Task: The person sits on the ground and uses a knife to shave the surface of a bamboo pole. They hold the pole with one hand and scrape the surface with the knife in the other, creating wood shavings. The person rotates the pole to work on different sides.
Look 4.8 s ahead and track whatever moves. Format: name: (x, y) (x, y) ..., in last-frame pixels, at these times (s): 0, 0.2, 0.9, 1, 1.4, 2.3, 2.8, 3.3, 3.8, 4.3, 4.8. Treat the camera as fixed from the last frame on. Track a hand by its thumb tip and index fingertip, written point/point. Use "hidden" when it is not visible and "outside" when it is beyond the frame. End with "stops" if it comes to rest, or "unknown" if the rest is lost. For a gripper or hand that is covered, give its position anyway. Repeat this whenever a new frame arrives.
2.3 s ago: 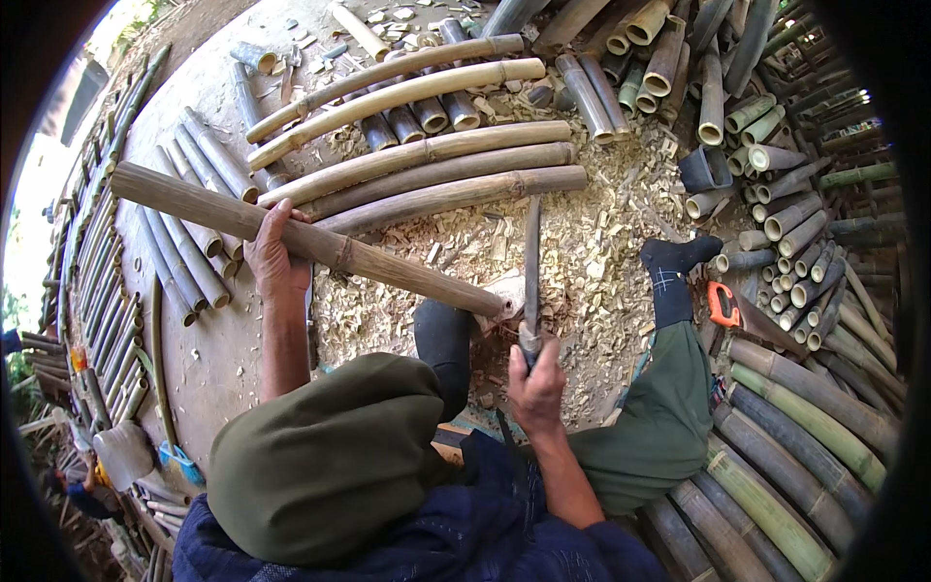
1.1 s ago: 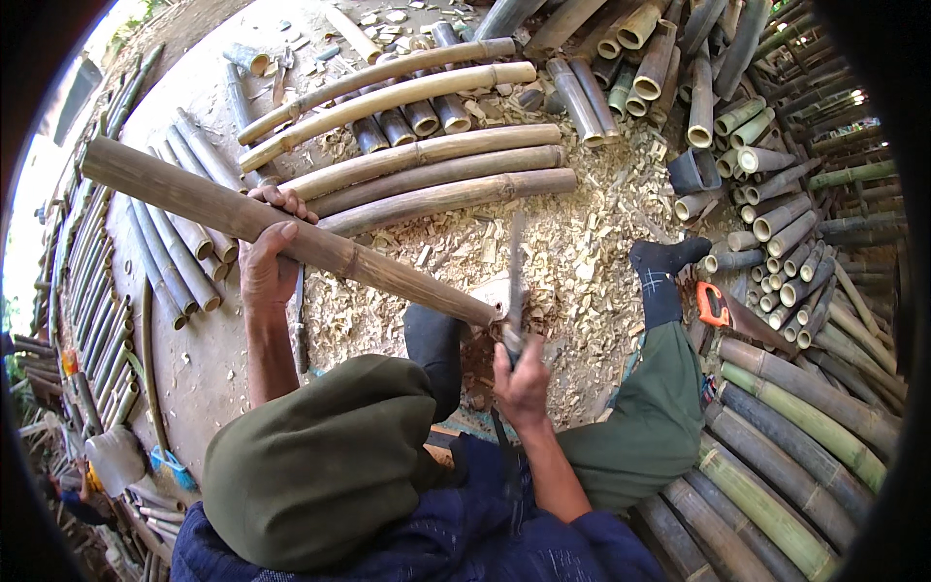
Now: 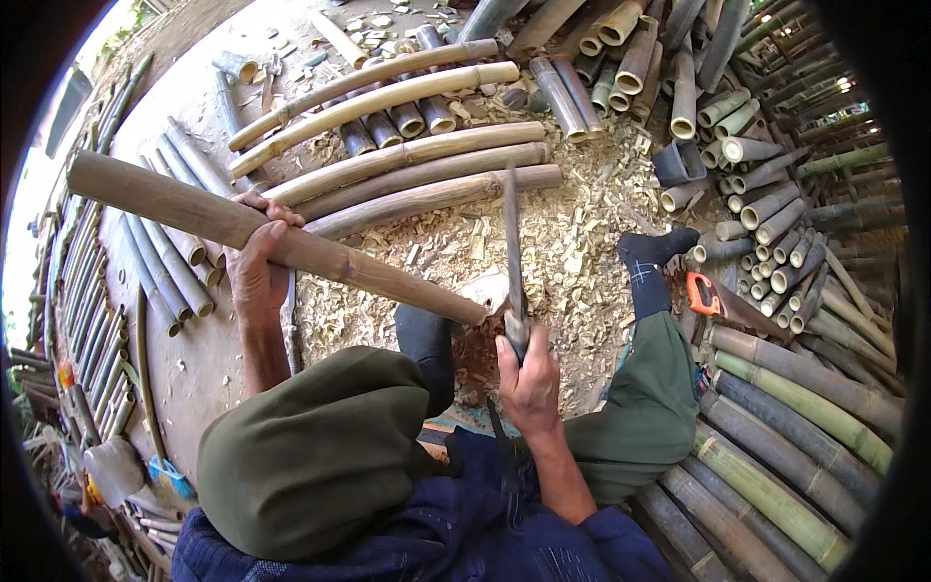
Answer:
brown bamboo pole: (294, 247) (296, 245) (280, 237) (282, 240) (284, 257) (275, 261) (283, 249) (280, 242) (255, 242) hidden hidden
knife with black handle: (515, 284) (495, 298) (497, 312) (493, 300) (485, 300) (523, 301) (492, 332) (497, 299) (538, 309) (645, 424) (659, 419)
left hand: (280, 224)/(261, 197) (259, 202)/(251, 199) (273, 211)/(252, 194) (273, 216)/(251, 198) (250, 207)/(234, 203) (258, 230)/(242, 202) (250, 206)/(232, 197) (248, 230)/(232, 195) (246, 206)/(228, 152) unknown
right hand: (496, 339)/(512, 338) (496, 349)/(514, 346) (496, 345)/(512, 342) (494, 348)/(511, 346) (487, 356)/(507, 352) (494, 360)/(513, 354) (493, 356)/(512, 356) (495, 351)/(514, 351) (526, 378)/(541, 377) (617, 485)/(613, 477) (638, 479)/(652, 454)

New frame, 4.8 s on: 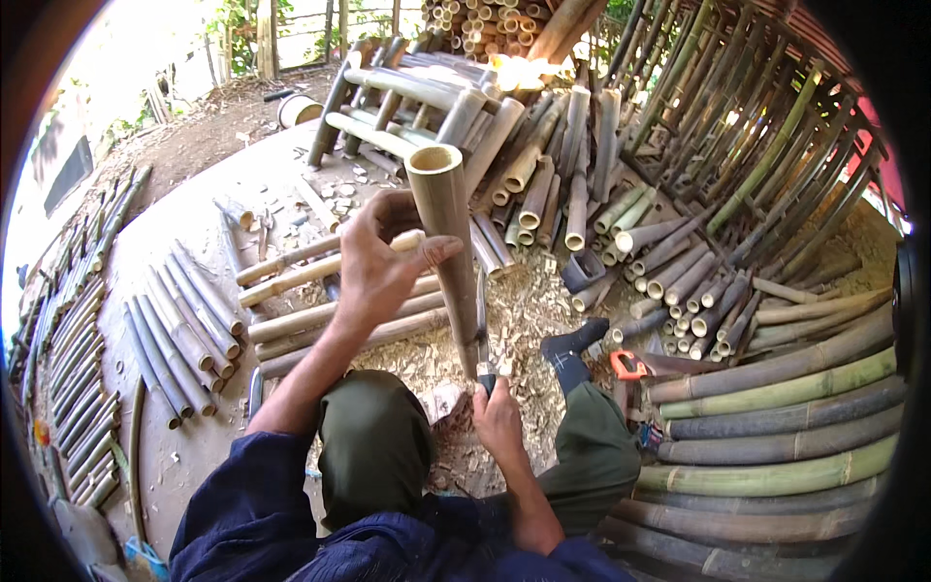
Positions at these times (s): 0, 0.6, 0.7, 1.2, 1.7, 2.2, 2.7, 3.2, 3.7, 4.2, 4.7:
brown bamboo pole: (454, 262) (476, 252) (489, 248) (488, 263) (488, 245) (490, 245) (481, 250) (478, 250) (476, 256) (488, 255) (497, 257)
knife with black handle: (483, 349) (616, 269) (497, 339) (531, 328) (588, 306) (569, 306) (574, 301) (593, 301) (581, 308) (546, 324) (543, 273)
left hand: (460, 230)/(424, 192) (472, 196)/(471, 127) (475, 181)/(483, 117) (476, 191)/(486, 139) (472, 184)/(478, 135) (476, 187)/(478, 139) (460, 193)/(460, 149) (452, 207)/(453, 163) (463, 205)/(459, 164) (476, 204)/(471, 161) (492, 199)/(491, 171)
right hand: (484, 377)/(498, 377) (519, 341)/(521, 338) (500, 374)/(509, 375) (514, 360)/(524, 361) (529, 345)/(530, 347) (522, 346)/(526, 346) (517, 341)/(527, 335) (537, 337)/(541, 333) (521, 346)/(528, 346) (528, 349)/(537, 347) (549, 313)/(548, 326)

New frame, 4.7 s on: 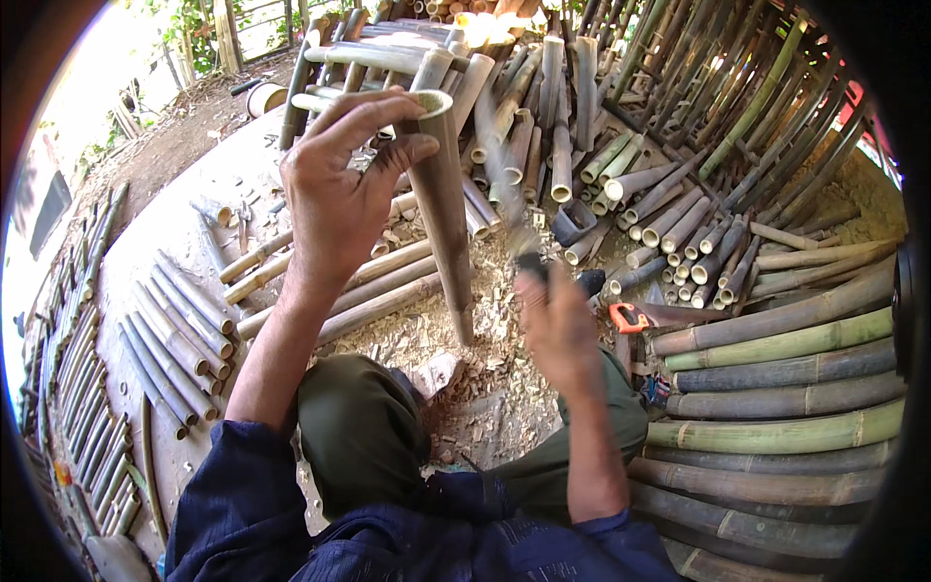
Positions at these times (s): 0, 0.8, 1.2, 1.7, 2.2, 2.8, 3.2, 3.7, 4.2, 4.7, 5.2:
brown bamboo pole: (445, 221) (479, 229) (455, 224) (476, 221) (511, 216) (484, 218) (482, 219) (469, 228) (455, 232) (464, 211) (442, 232)
knife with black handle: (519, 233) (501, 328) (678, 174) (564, 300) (517, 290) (523, 264) (509, 285) (526, 321) (518, 318) (492, 276) (485, 312)
left hand: (430, 147)/(423, 112) (454, 145)/(454, 110) (444, 147)/(447, 112) (430, 158)/(431, 128) (462, 196)/(445, 172) (439, 211)/(412, 183) (436, 222)/(415, 196) (403, 212)/(384, 193) (374, 217)/(370, 195) (404, 197)/(390, 178) (402, 199)/(383, 182)
right hand: (529, 281)/(531, 295) (501, 348)/(510, 353) (588, 273)/(574, 277) (549, 342)/(548, 345) (518, 326)/(526, 323) (531, 296)/(538, 300) (510, 336)/(518, 338) (522, 361)/(526, 365) (517, 348)/(525, 350) (501, 317)/(512, 310) (487, 342)/(498, 337)

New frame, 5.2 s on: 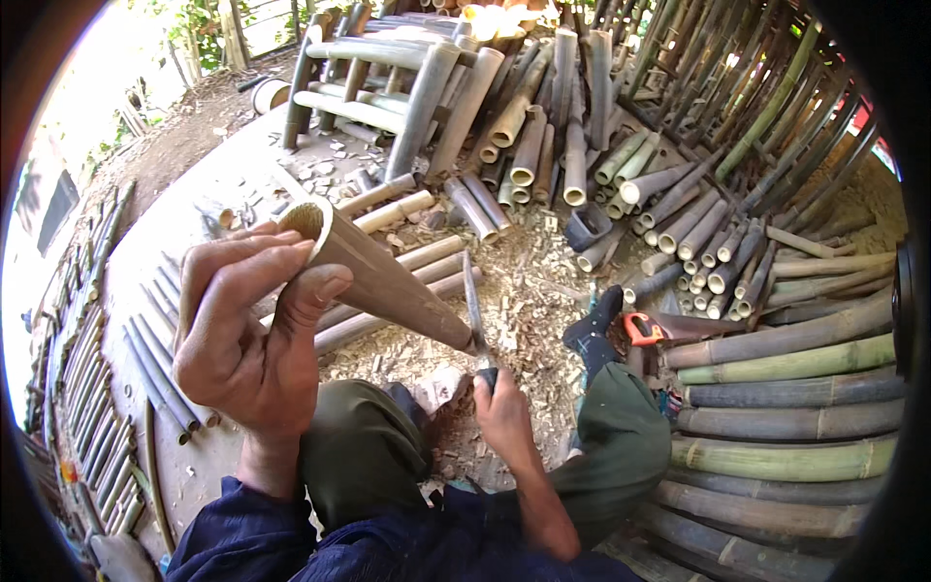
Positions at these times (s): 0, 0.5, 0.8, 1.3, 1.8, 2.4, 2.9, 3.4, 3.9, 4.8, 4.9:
brown bamboo pole: (390, 288) (381, 274) (369, 275) (362, 263) (339, 248) (351, 352) (361, 346) (310, 260) (313, 306) (300, 316) (297, 318)
knife with black handle: (477, 332) (474, 310) (582, 285) (532, 294) (495, 343) (512, 361) (481, 361) (472, 346) (444, 342) (417, 331) (418, 335)
left hand: (328, 243)/(292, 226) (299, 220)/(263, 205) (290, 237)/(258, 227) (286, 233)/(262, 224) (262, 213)/(237, 204) (225, 370)/(219, 375) (369, 354)/(369, 332) (309, 217)/(311, 213) (286, 277)/(283, 280) (282, 300)/(274, 294) (272, 300)/(265, 299)
right hand: (480, 369)/(493, 361) (486, 345)/(499, 334) (499, 336)/(503, 328) (488, 330)/(502, 321) (500, 370)/(509, 368) (519, 388)/(512, 377) (479, 377)/(470, 378) (465, 369)/(464, 371) (446, 367)/(455, 361) (427, 358)/(436, 352) (426, 360)/(435, 355)

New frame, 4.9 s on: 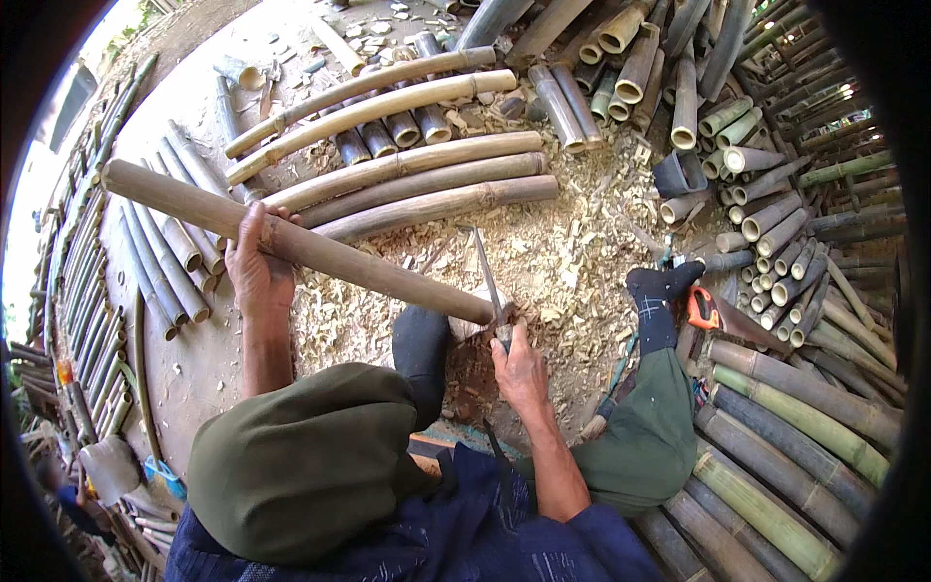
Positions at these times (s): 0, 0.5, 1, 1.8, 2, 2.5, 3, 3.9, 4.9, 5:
brown bamboo pole: (308, 249) (295, 250) (286, 255) (277, 269) (284, 261) (275, 267) (277, 280) (262, 280) stops
knife with black handle: (495, 301) (490, 286) (499, 283) (492, 295) (488, 327) (494, 311) (483, 303) (494, 307) (502, 328) (487, 324)
left hand: (267, 214)/(258, 208) (262, 208)/(248, 202) (249, 208)/(237, 212) (242, 219)/(237, 217) (253, 218)/(239, 218) (250, 227)/(235, 220) (233, 239)/(230, 235) (242, 247)/(227, 233) (231, 233)/(221, 227) (232, 232)/(223, 225)
right hand: (498, 344)/(512, 338) (493, 339)/(511, 332) (490, 342)/(511, 335) (493, 339)/(514, 333) (488, 349)/(505, 345) (493, 345)/(509, 345) (485, 353)/(503, 349) (476, 366)/(497, 355) (479, 360)/(496, 359) (484, 359)/(501, 361)

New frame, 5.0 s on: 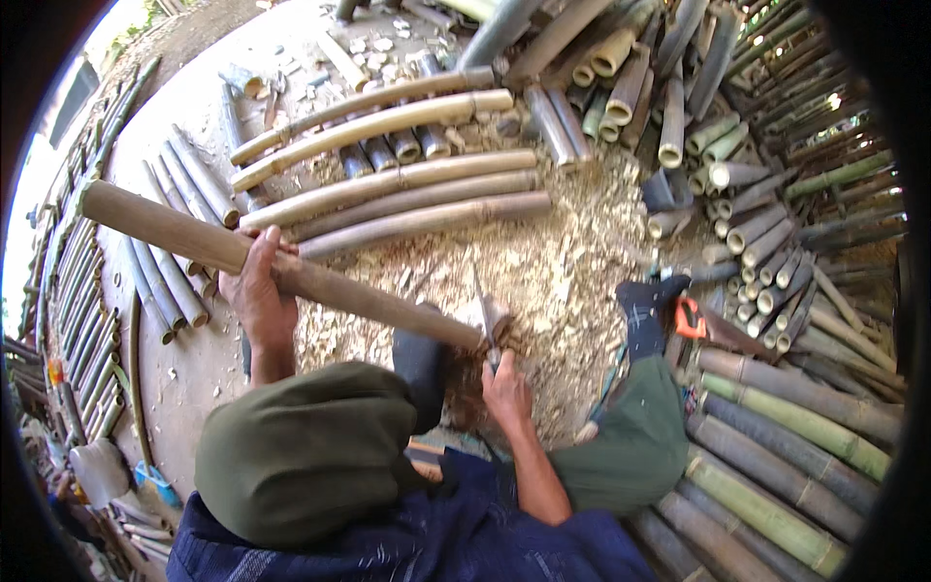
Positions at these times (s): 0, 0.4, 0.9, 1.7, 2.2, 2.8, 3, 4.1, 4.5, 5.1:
brown bamboo pole: (294, 275) (295, 272) (291, 272) (293, 281) (317, 165) (506, 220) (587, 256) (413, 125) (422, 23) (422, 23)
knife with black handle: (487, 324) (503, 325) (499, 324) (522, 319) (578, 368) hidden (609, 478) (529, 369) (518, 340) (500, 357)
left hand: (267, 228)/(257, 221) (271, 248)/(261, 229) (255, 233)/(245, 232) (267, 270)/(254, 238) (48, 200)/(122, 74) unknown
right hand: (486, 356)/(500, 358) (486, 358)/(500, 357) (484, 357)/(500, 356) (500, 361)/(514, 358) (547, 422)/(555, 418) unknown

